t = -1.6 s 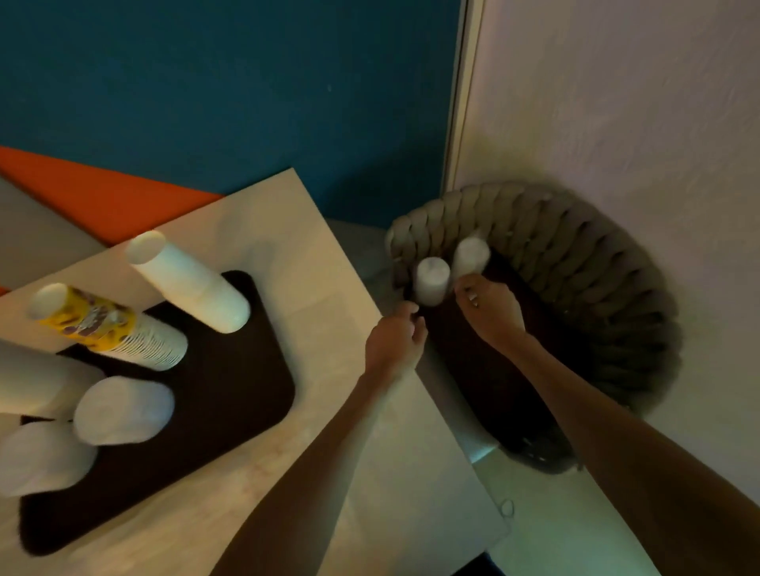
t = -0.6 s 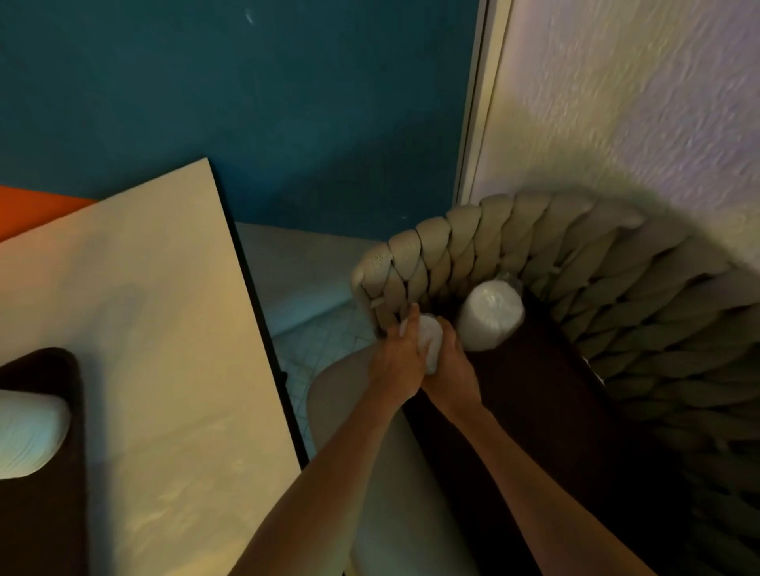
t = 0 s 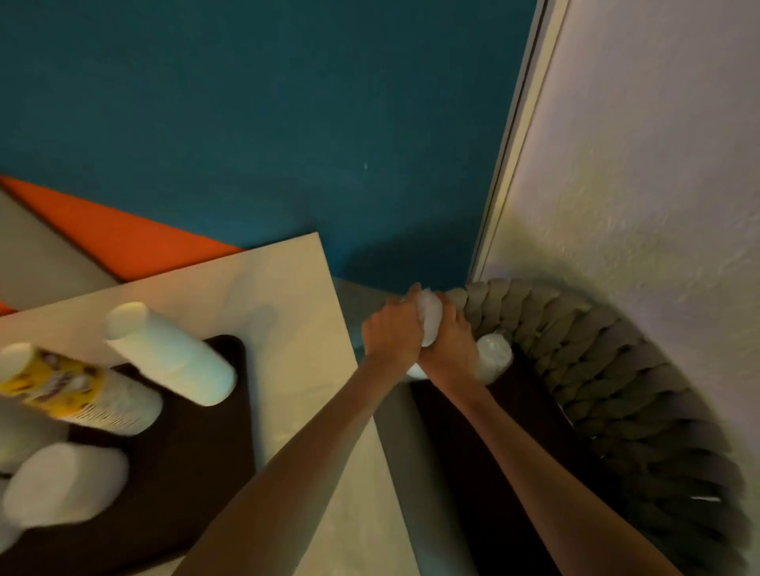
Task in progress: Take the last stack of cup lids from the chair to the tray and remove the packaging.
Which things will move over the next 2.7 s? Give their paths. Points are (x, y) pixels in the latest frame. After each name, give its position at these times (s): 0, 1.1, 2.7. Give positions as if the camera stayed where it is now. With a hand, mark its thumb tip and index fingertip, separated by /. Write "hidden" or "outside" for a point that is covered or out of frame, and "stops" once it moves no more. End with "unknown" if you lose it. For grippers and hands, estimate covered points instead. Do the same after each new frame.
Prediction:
plastic-wrapped stack of white cup lids: (426, 327) (110, 503) (122, 496)
left hand: (413, 299)/(414, 273) (84, 495)/(93, 445) (86, 536)/(93, 452)
right hand: (402, 325)/(432, 292) (54, 533)/(116, 450) (86, 520)/(155, 460)

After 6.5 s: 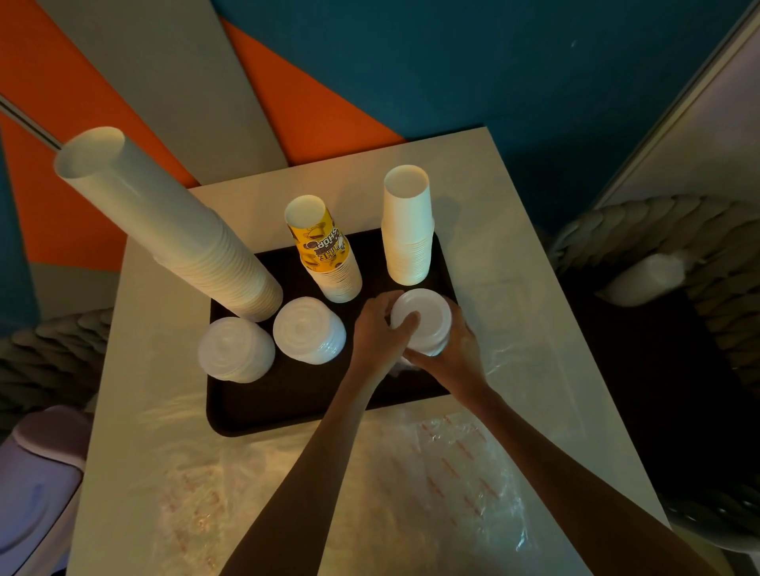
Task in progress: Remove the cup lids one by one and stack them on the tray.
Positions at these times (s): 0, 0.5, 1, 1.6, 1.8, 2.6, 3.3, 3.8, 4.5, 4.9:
plastic-wrapped stack of white cup lids: (420, 330) (421, 330) (423, 340) (428, 349) (429, 349) (428, 349) (429, 367) (425, 353) stops
white plastic cup lid: (420, 317) (423, 319) (418, 300) (384, 301) (387, 303) (394, 306) (394, 306) (394, 306) hidden hidden
white plastic cup lid: hidden hidden hidden hidden hidden (429, 344) (432, 350) (386, 292) (388, 306) (390, 304)
left hand: (412, 311)/(400, 292) (411, 309)/(403, 298) (395, 291)/(391, 286) (379, 310)/(364, 311) (382, 311)/(365, 312) (424, 330)/(408, 311) (421, 332)/(411, 320) (369, 290)/(359, 287) (376, 300)/(363, 302) (383, 296)/(377, 292)

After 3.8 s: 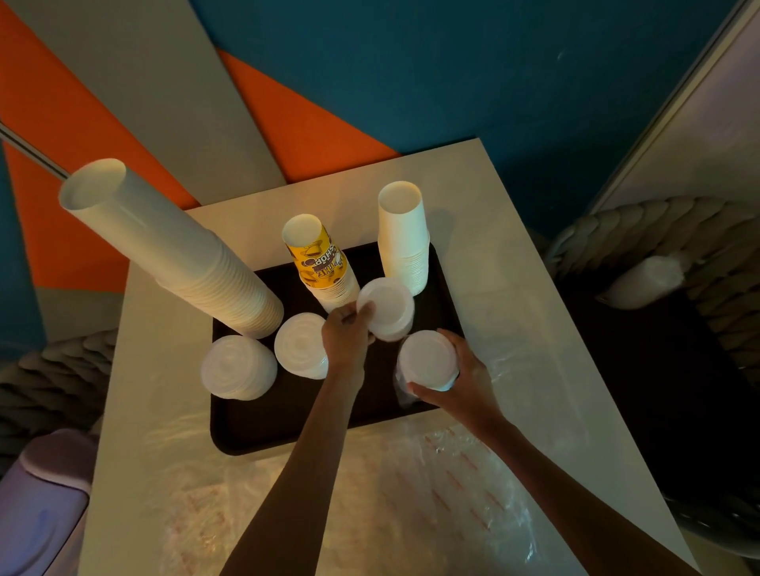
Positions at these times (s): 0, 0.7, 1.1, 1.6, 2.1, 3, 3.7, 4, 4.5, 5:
white plastic cup lid: hidden hidden hidden (426, 359) (429, 363) (387, 314) stops
left hand: (368, 304)/(358, 301) (376, 313)/(363, 315) (382, 309)/(376, 305) (415, 349)/(403, 332) (419, 353)/(402, 335) (377, 309)/(362, 305) (388, 309)/(378, 302) (413, 345)/(398, 335) (416, 353)/(401, 341) (420, 353)/(404, 339)
right hand: (404, 387)/(435, 331) (406, 376)/(437, 326) (404, 382)/(446, 319) (404, 381)/(436, 334) (406, 383)/(439, 334) (406, 385)/(435, 334) (401, 386)/(434, 332) (403, 384)/(433, 329) (405, 391)/(437, 342) (408, 389)/(441, 338)

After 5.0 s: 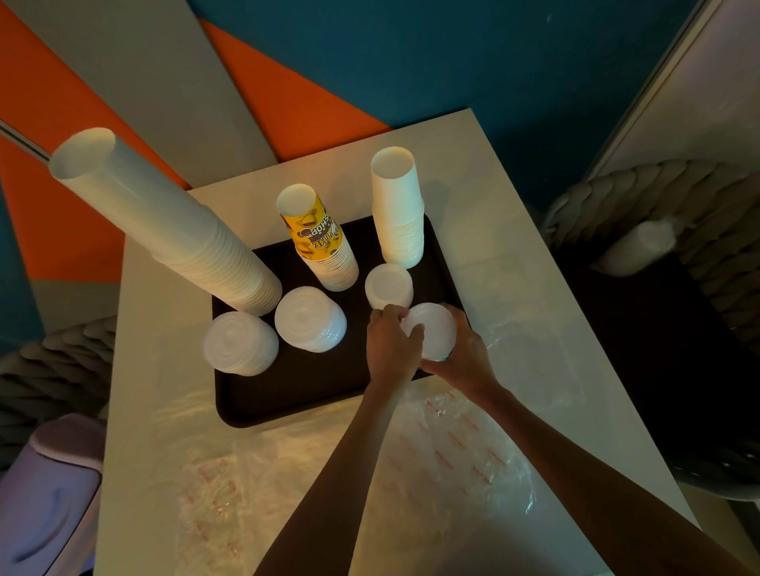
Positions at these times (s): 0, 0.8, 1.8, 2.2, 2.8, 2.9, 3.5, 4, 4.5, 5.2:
white plastic cup lid: (429, 330) (423, 331) (389, 286) stops
left hand: (419, 320)/(402, 308) (421, 318)/(416, 297) (378, 278)/(362, 274) (411, 282)/(367, 258) (389, 292)/(382, 277) (390, 307)/(388, 293) (402, 311)/(405, 323) (387, 319)/(402, 331) (401, 316)/(392, 314) (416, 325)/(403, 312)

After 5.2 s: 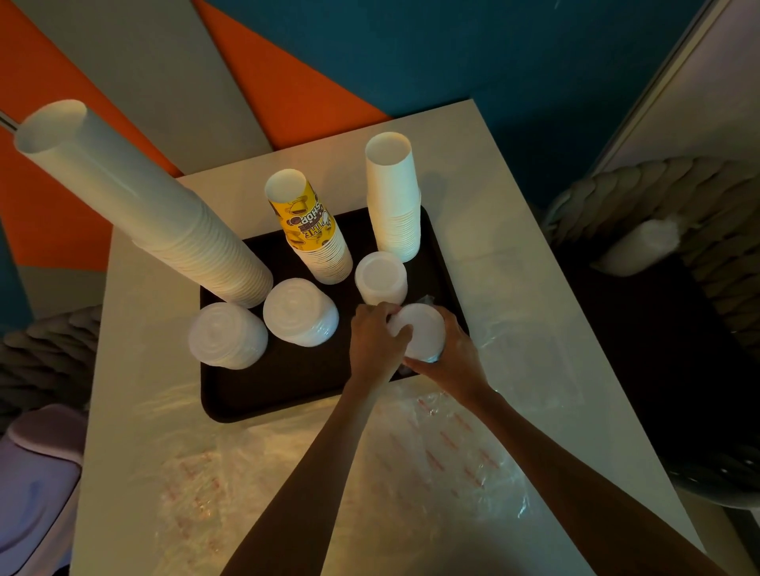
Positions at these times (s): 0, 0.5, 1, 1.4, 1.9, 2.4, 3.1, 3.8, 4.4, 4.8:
plastic-wrapped stack of white cup lids: (418, 334) (419, 337) (420, 338) (414, 343) (412, 336) (413, 338) (412, 338) (411, 340) (451, 355) (447, 362)
white plastic cup lid: (417, 330) (419, 333) (419, 334) (415, 322) (378, 269) stops
left hand: (410, 321)/(396, 307) (414, 324)/(400, 310) (413, 324)/(401, 309) (404, 307)/(390, 300) (366, 260)/(350, 261) (410, 285)/(362, 244) (402, 280)/(360, 237) (402, 326)/(386, 318) (424, 321)/(425, 326) (405, 323)/(411, 352)
right hand: (394, 355)/(428, 302) (398, 357)/(431, 306) (399, 358)/(431, 305) (398, 356)/(428, 301) (401, 361)/(422, 306) (398, 354)/(418, 310) (419, 323)/(431, 305) (419, 307)/(423, 308) (466, 306)/(461, 333) (465, 318)/(446, 336)

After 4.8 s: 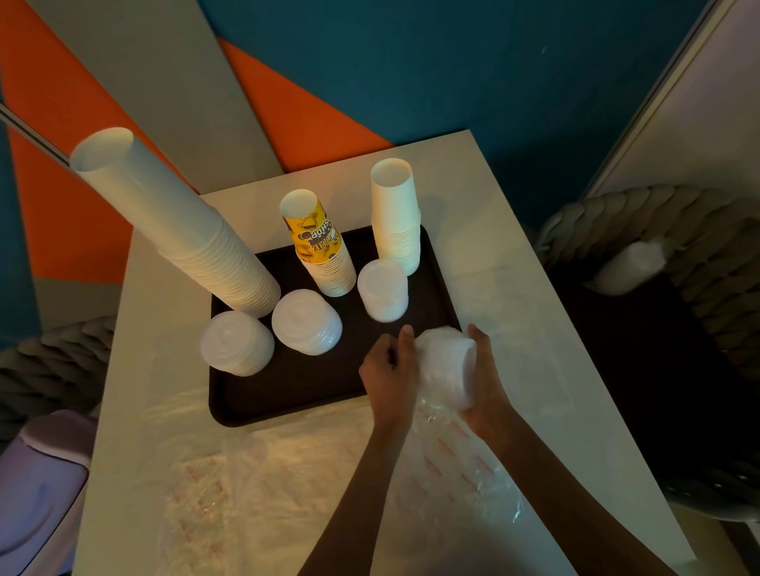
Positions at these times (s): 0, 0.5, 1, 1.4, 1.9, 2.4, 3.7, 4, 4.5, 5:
plastic-wrapped stack of white cup lids: (444, 368) (457, 352) (455, 345) (455, 347) (451, 345) (450, 335) (450, 333) (447, 334) stops
white plastic cup lid: hidden hidden (457, 353) (457, 356) (444, 351) (373, 274) (385, 279) stops
left hand: (405, 330)/(410, 357) (395, 341)/(401, 339) (449, 350)/(430, 326) (452, 350)/(435, 328) (425, 333)/(413, 327) (352, 266)/(341, 267) (407, 284)/(366, 248) (418, 289)/(400, 267) (438, 348)/(423, 316) (443, 342)/(429, 327)
right hand: (461, 328)/(444, 346) (486, 321)/(466, 329) (479, 316)/(454, 326) (474, 322)/(451, 328) (465, 314)/(444, 314) (472, 303)/(459, 316) (471, 298)/(454, 312) (467, 297)/(448, 310) (471, 311)/(444, 315) (469, 313)/(445, 317)

